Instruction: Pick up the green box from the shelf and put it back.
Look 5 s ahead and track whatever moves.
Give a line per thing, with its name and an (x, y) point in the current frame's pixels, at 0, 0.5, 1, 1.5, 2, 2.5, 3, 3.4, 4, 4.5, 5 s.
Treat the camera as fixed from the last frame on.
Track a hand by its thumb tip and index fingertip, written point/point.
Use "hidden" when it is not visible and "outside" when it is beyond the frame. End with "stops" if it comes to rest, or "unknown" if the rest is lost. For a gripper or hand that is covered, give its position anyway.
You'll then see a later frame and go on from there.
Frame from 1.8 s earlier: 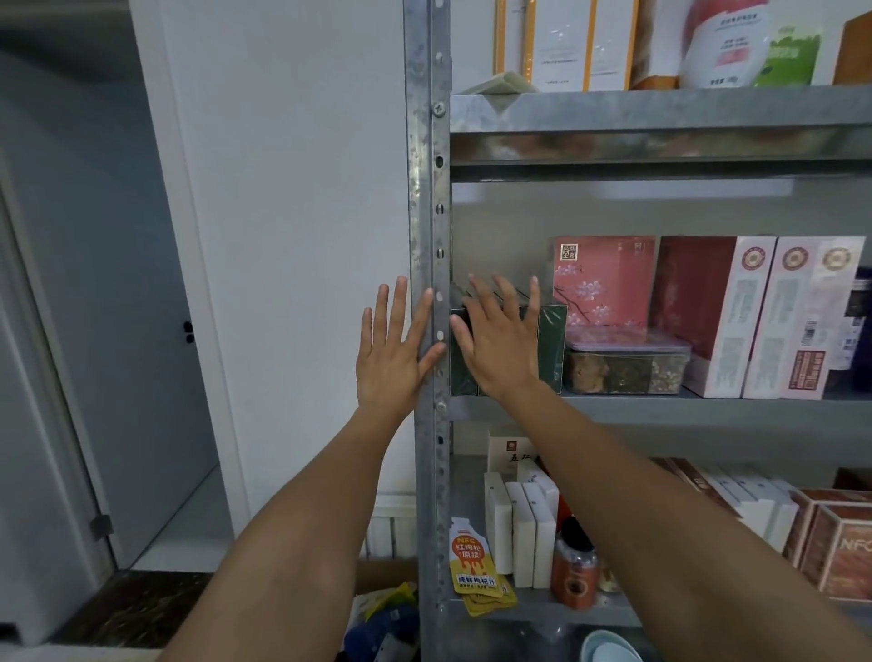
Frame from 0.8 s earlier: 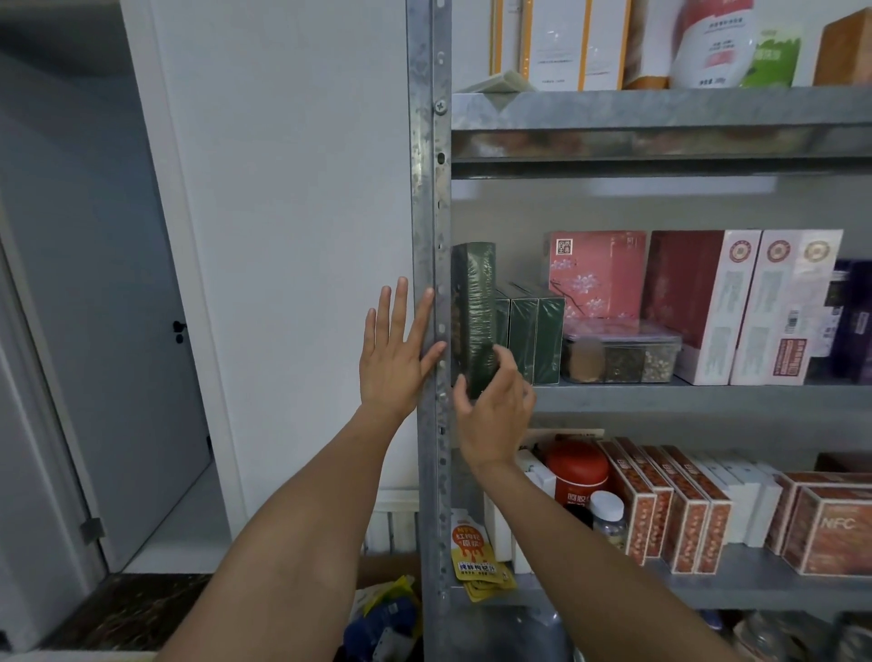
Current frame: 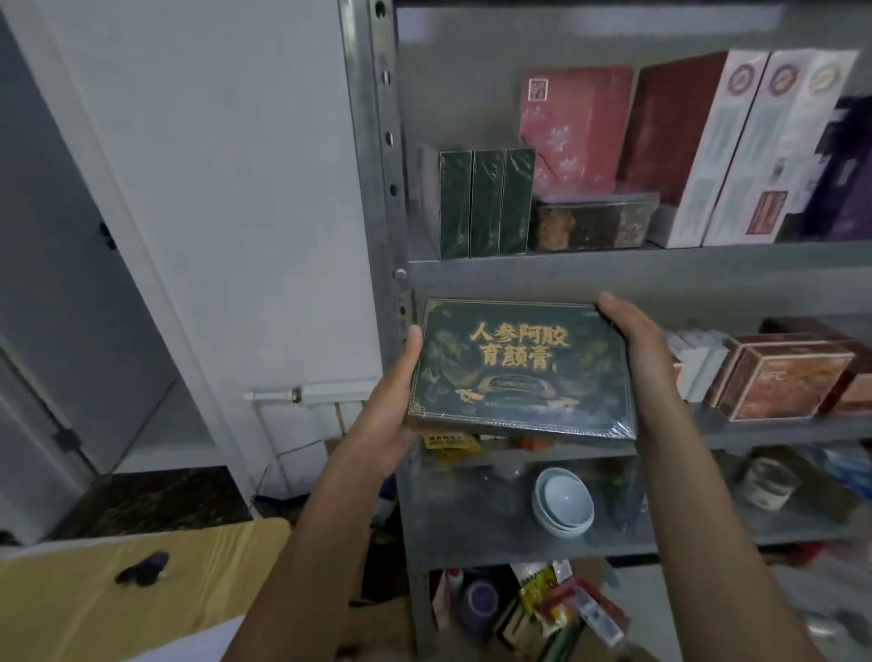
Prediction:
dark green box with gold lettering: (522, 369) (506, 403) (533, 402) (560, 402) (525, 376) (492, 393) (506, 387) (512, 377) (469, 344) (480, 317) (473, 282)
left hand: (425, 331)/(460, 347) (420, 367)/(450, 382) (541, 466)/(524, 384) (516, 453)/(498, 407) (501, 395)/(473, 328) (453, 371)/(445, 376) (427, 363)/(441, 377) (514, 447)/(505, 371) (457, 388)/(445, 357) (423, 317)/(466, 324) (426, 294)/(474, 308)
right hand: (597, 293)/(584, 304) (558, 401)/(539, 388) (573, 395)/(564, 384) (653, 355)/(584, 349) (622, 323)/(551, 336) (563, 329)/(557, 320) (547, 368)/(543, 351) (551, 350)/(578, 334) (549, 363)/(559, 315) (493, 397)/(524, 288) (469, 335)/(507, 232)

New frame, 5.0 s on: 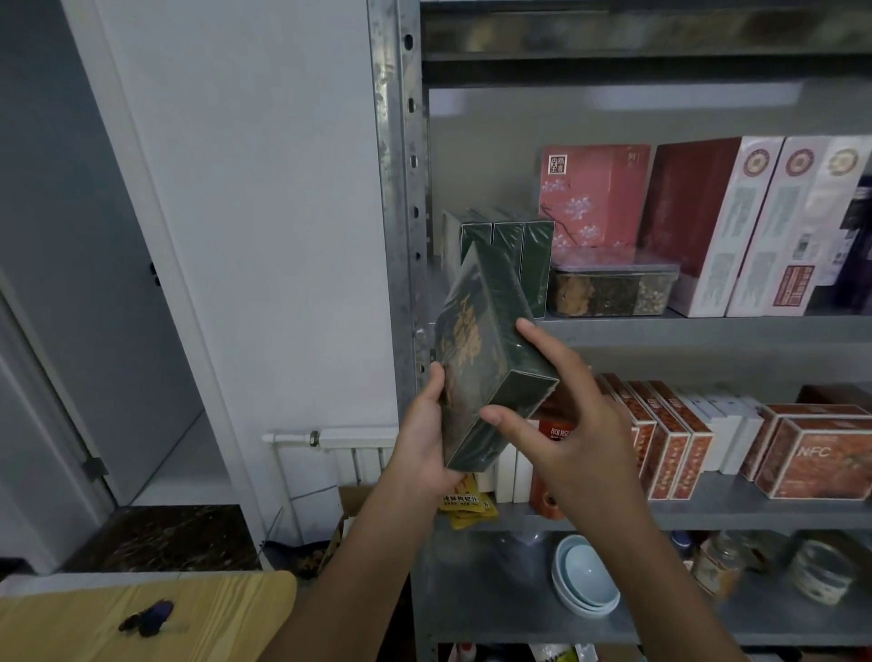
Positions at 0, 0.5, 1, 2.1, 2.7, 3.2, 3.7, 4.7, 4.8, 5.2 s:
dark green box with gold lettering: (488, 355) (487, 256) (446, 210) (445, 293) (451, 294) (440, 265) (443, 277) (440, 266) stops
dark green box with gold lettering: (467, 236) (467, 236) (467, 236) (467, 236) (467, 236) (467, 236) (467, 236) (462, 209) (477, 237) (482, 244)
left hand: (442, 359)/(489, 374) (407, 290)/(380, 251) (407, 288)/(385, 244) (401, 290)/(384, 247) (399, 289)/(388, 252) (401, 290)/(388, 252) (401, 294)/(385, 249) (400, 291)/(384, 249) (399, 290)/(383, 248) (407, 291)/(385, 250)
right hand: (480, 418)/(519, 317) (470, 371)/(536, 300) (438, 316)/(486, 270) (416, 378)/(455, 342) (418, 380)/(459, 333) (407, 350)/(442, 305) (419, 266)/(447, 222) (449, 277)/(483, 259) (450, 303)/(483, 296) (459, 312)/(495, 275)

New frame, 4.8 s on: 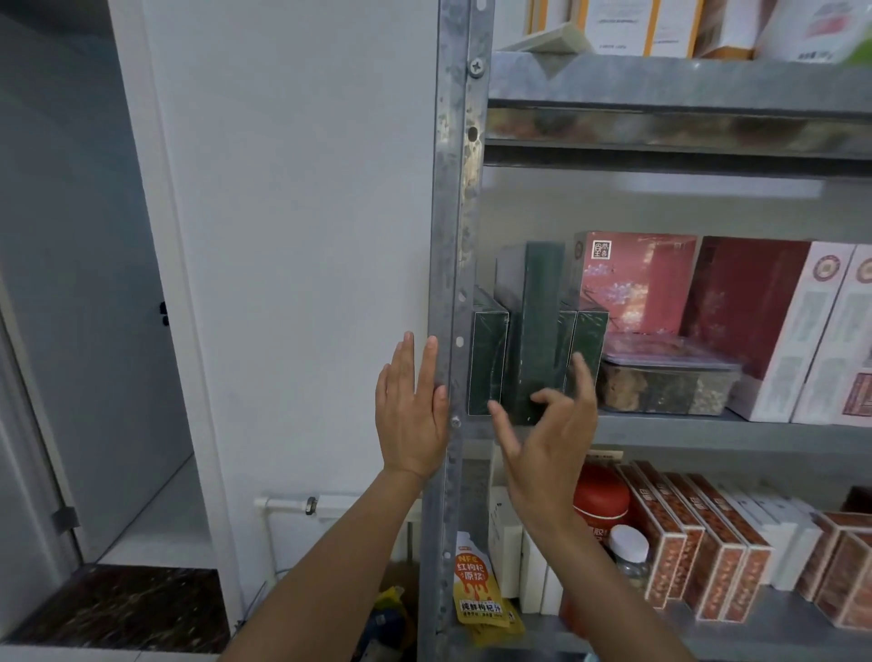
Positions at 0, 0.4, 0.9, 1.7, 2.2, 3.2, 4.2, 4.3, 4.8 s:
dark green box with gold lettering: (535, 332) (540, 339) (635, 393) (639, 466) (609, 586) (591, 591) (567, 622) (566, 618) (612, 614)
left hand: (439, 376)/(425, 330) (447, 378)/(426, 332) (509, 387)/(492, 277) (539, 383)/(533, 322) (521, 524)/(540, 552) outside/(540, 613) (470, 551)/(498, 594) (465, 547)/(493, 585) (577, 596)/(575, 557)
right hand: (496, 396)/(533, 391) (504, 406)/(551, 372) (588, 473)/(667, 446) (758, 475)/(747, 453) (686, 533)/(677, 506) (761, 614)/(653, 602) (655, 595)/(682, 554) (653, 633)/(639, 583) (593, 658)/(638, 584)

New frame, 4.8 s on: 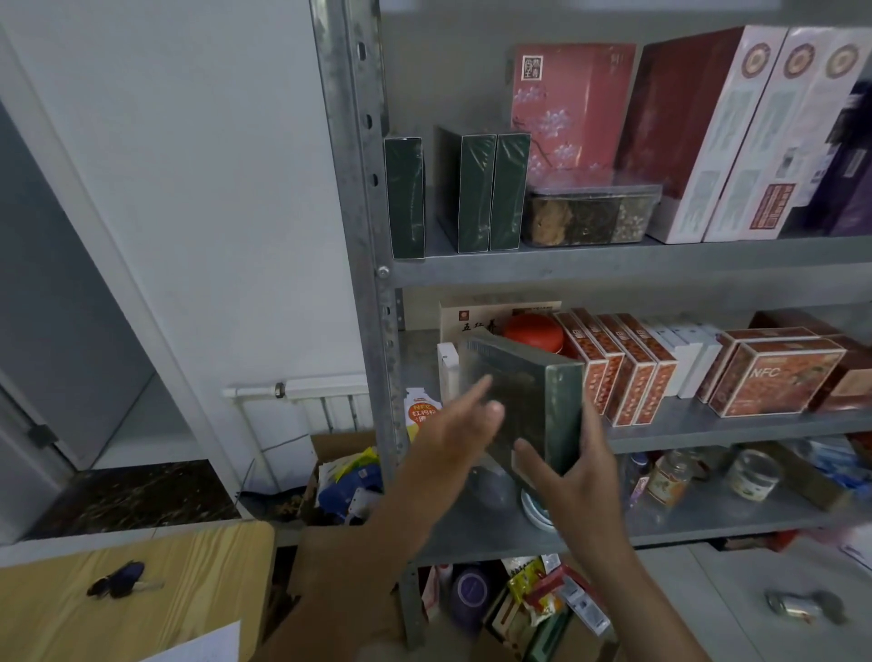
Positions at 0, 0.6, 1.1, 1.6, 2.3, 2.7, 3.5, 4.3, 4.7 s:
dark green box with gold lettering: (525, 410) (522, 429) (574, 340) (541, 122) (466, 98) (439, 144) (442, 178) stops
dark green box with gold lettering: (469, 191) (469, 191) (469, 191) (469, 191) (469, 191) (469, 191) (469, 191) (513, 169) (560, 308)
left hand: (494, 398)/(496, 373) (451, 387)/(467, 379) (439, 264)/(449, 242) (396, 184)/(397, 110) (391, 183)/(397, 117) (385, 190)/(399, 126) (439, 204)/(396, 135) (428, 199)/(397, 131) (476, 174)/(490, 224)
right hand: (506, 441)/(544, 380) (594, 419)/(674, 308) (626, 356)/(692, 303) (547, 223)/(633, 189) (442, 187)/(495, 145) (420, 154)/(461, 125) (468, 124)/(470, 98) (492, 235)/(550, 188) (630, 320)/(641, 273)

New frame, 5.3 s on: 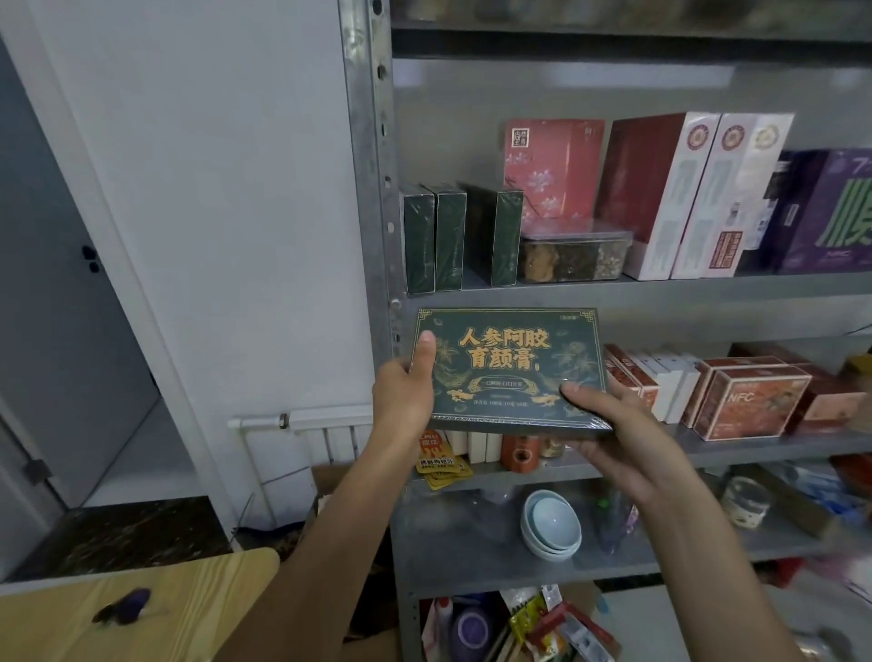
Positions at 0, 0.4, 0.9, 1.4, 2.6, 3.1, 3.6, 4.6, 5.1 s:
dark green box with gold lettering: (511, 371) (526, 371) (485, 352) (504, 384) (541, 325) (524, 353) (599, 282) (514, 222) (482, 243)
left hand: (427, 325)/(441, 367) (496, 428)/(486, 345) (509, 385)/(501, 362) (428, 383)/(427, 376) (528, 389)/(507, 341) (469, 326)/(468, 324) (479, 255)/(456, 222) (433, 237)/(443, 187) (435, 230)/(444, 194)
right hand: (558, 395)/(546, 369) (562, 385)/(552, 365) (536, 387)/(519, 369) (560, 380)/(548, 365) (613, 354)/(639, 306) (588, 381)/(618, 331) (580, 373)/(662, 318) (495, 292)/(536, 251) (475, 199)/(484, 159)

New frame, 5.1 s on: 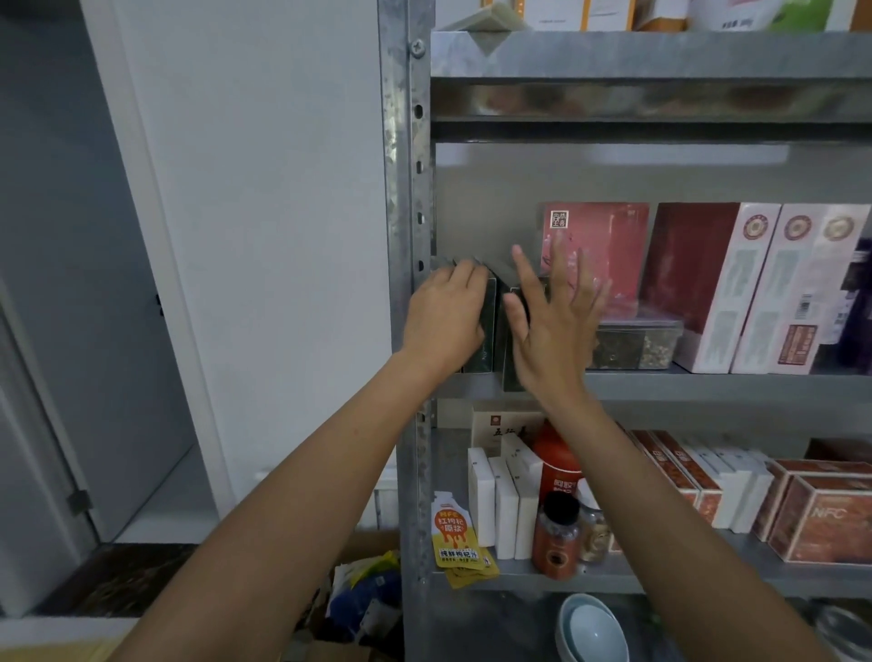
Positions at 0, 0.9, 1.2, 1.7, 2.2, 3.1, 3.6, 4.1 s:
dark green box with gold lettering: (541, 325) (549, 278) (585, 335) (597, 516) (553, 534) (558, 555) (564, 558) (608, 529)
left hand: (466, 313)/(476, 277) (497, 321)/(489, 265) (500, 318)/(494, 261) (516, 464)/(531, 462) (507, 549)/(465, 455) (490, 528)/(508, 498) (484, 542)/(500, 510) (529, 565)/(506, 484)
right hand: (506, 289)/(518, 247) (528, 344)/(556, 319) (588, 393)/(638, 365) (694, 473)/(695, 440) (589, 553)/(606, 488) (628, 601)/(623, 556) (629, 584)/(607, 541) (654, 548)/(638, 515)

